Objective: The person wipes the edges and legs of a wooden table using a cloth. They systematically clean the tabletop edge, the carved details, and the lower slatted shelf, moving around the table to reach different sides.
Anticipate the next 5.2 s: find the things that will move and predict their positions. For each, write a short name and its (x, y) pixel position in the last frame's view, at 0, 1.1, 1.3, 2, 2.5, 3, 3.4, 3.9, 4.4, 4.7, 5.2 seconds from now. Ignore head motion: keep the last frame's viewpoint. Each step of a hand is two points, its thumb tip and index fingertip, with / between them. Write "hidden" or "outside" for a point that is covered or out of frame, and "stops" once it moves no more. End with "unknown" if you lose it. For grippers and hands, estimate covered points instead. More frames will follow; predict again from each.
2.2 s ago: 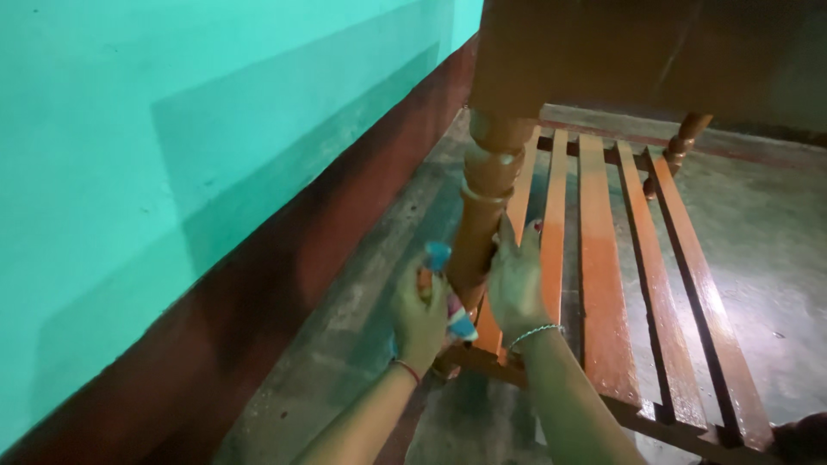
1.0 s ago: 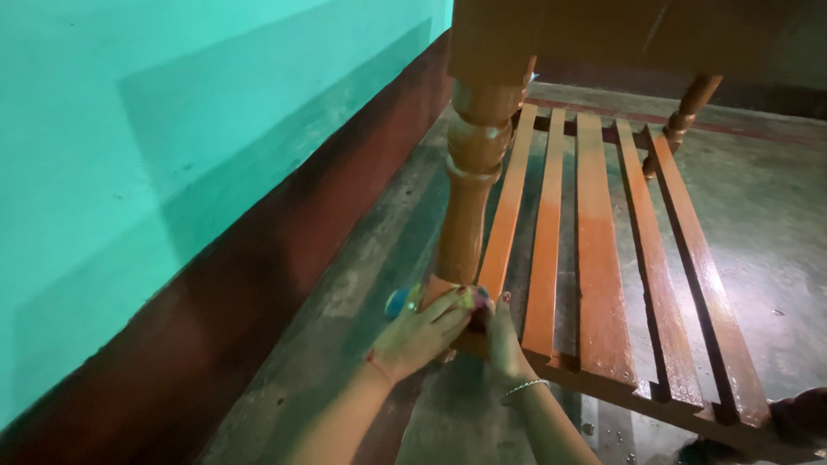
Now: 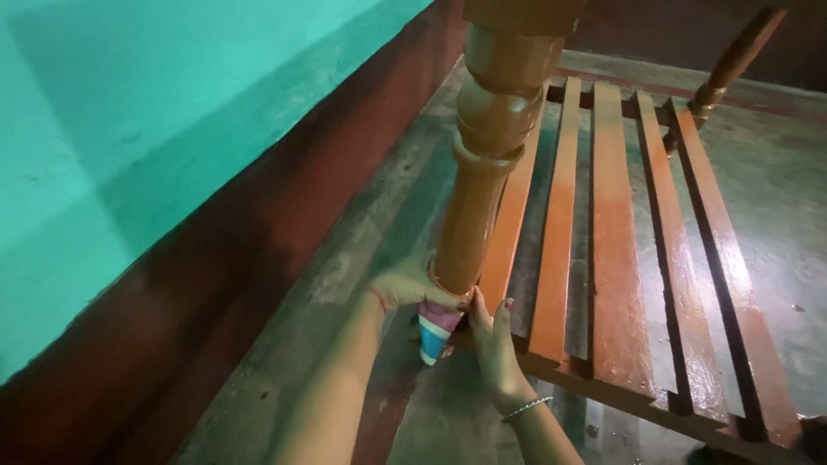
multicolored striped cloth: (438, 323) (447, 333) (463, 332) (444, 307) (510, 326) (492, 282) (487, 291) (466, 343) (411, 319) (434, 310) (438, 271)
left hand: (465, 304)/(473, 278) (436, 306)/(434, 295) (433, 285)/(453, 282) (447, 316)/(438, 298) (432, 282)/(429, 272) (427, 259)/(454, 265) (433, 263)/(453, 266) (445, 301)/(433, 276) (417, 335)/(389, 302) (440, 333)/(420, 292) (436, 292)/(446, 269)
right hand: (508, 299)/(471, 287) (518, 307)/(485, 291) (516, 307)/(474, 287) (465, 350)/(478, 314) (499, 345)/(523, 326) (475, 315)/(487, 287) (490, 295)/(497, 264) (452, 361)/(483, 321) (500, 320)/(506, 291) (473, 329)/(489, 256) (473, 338)/(496, 262)

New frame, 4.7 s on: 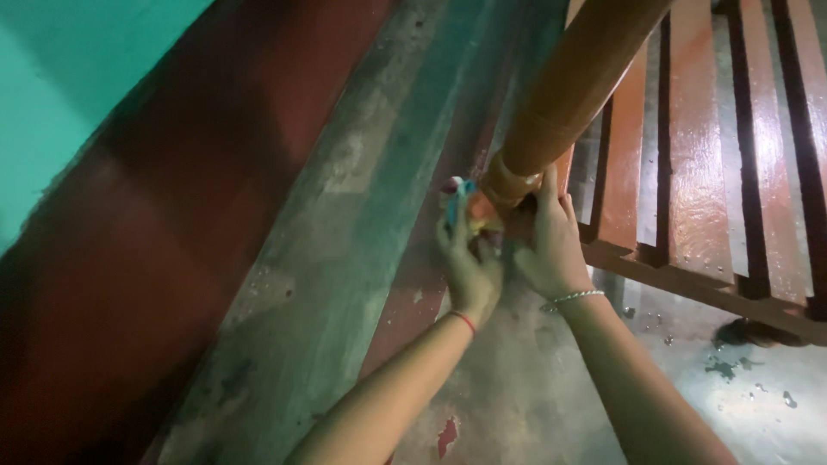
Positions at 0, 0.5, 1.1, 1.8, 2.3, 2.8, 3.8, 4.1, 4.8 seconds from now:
multicolored striped cloth: (474, 214) (476, 169) (445, 211) (477, 214) (496, 235) (463, 228) (487, 262) (514, 300) (473, 276)
left hand: (479, 239)/(459, 194) (474, 193)/(486, 166) (435, 196)/(444, 172) (501, 246)/(491, 221) (504, 257)/(512, 233) (506, 260)/(457, 214) (501, 263)/(489, 254) (497, 283)/(507, 284) (453, 235)/(483, 189)
right hand: (522, 235)/(553, 149) (521, 246)/(561, 157) (517, 246)/(560, 165) (518, 247)/(558, 162) (532, 246)/(556, 154) (518, 233)/(562, 153) (529, 259)/(554, 200) (508, 306)/(533, 284) (467, 236)/(482, 221)

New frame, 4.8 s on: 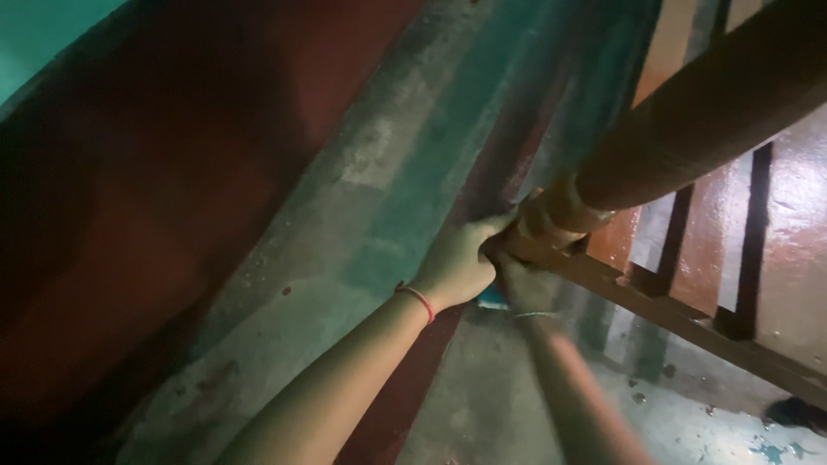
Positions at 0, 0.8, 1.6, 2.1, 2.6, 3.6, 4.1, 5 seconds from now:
multicolored striped cloth: (492, 296) (506, 301) (531, 297) (524, 306) (503, 259) (493, 246) (507, 258) (501, 270)
left hand: (481, 254)/(521, 207) (482, 259)/(514, 203) (472, 284)/(493, 255) (510, 304)/(529, 286) (472, 253)/(481, 230) (462, 258)/(472, 234) (455, 259)/(472, 247) (469, 276)/(474, 256)
right hand: (492, 253)/(510, 238) (529, 294)/(515, 284) (572, 323)/(571, 300) (540, 321)/(538, 298) (488, 263)/(524, 259) (481, 216)/(500, 215) (497, 241)/(511, 226) (484, 253)/(493, 228)

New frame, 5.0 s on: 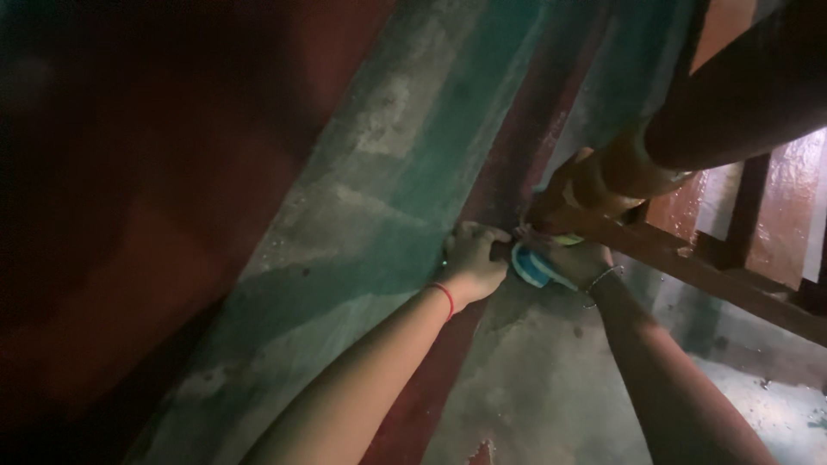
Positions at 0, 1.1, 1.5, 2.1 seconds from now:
multicolored striped cloth: (538, 256) (556, 258) (545, 239) (539, 239)
right hand: (519, 237)/(529, 209) (546, 240)/(572, 219) (526, 204)/(569, 197) (526, 199)/(558, 199)

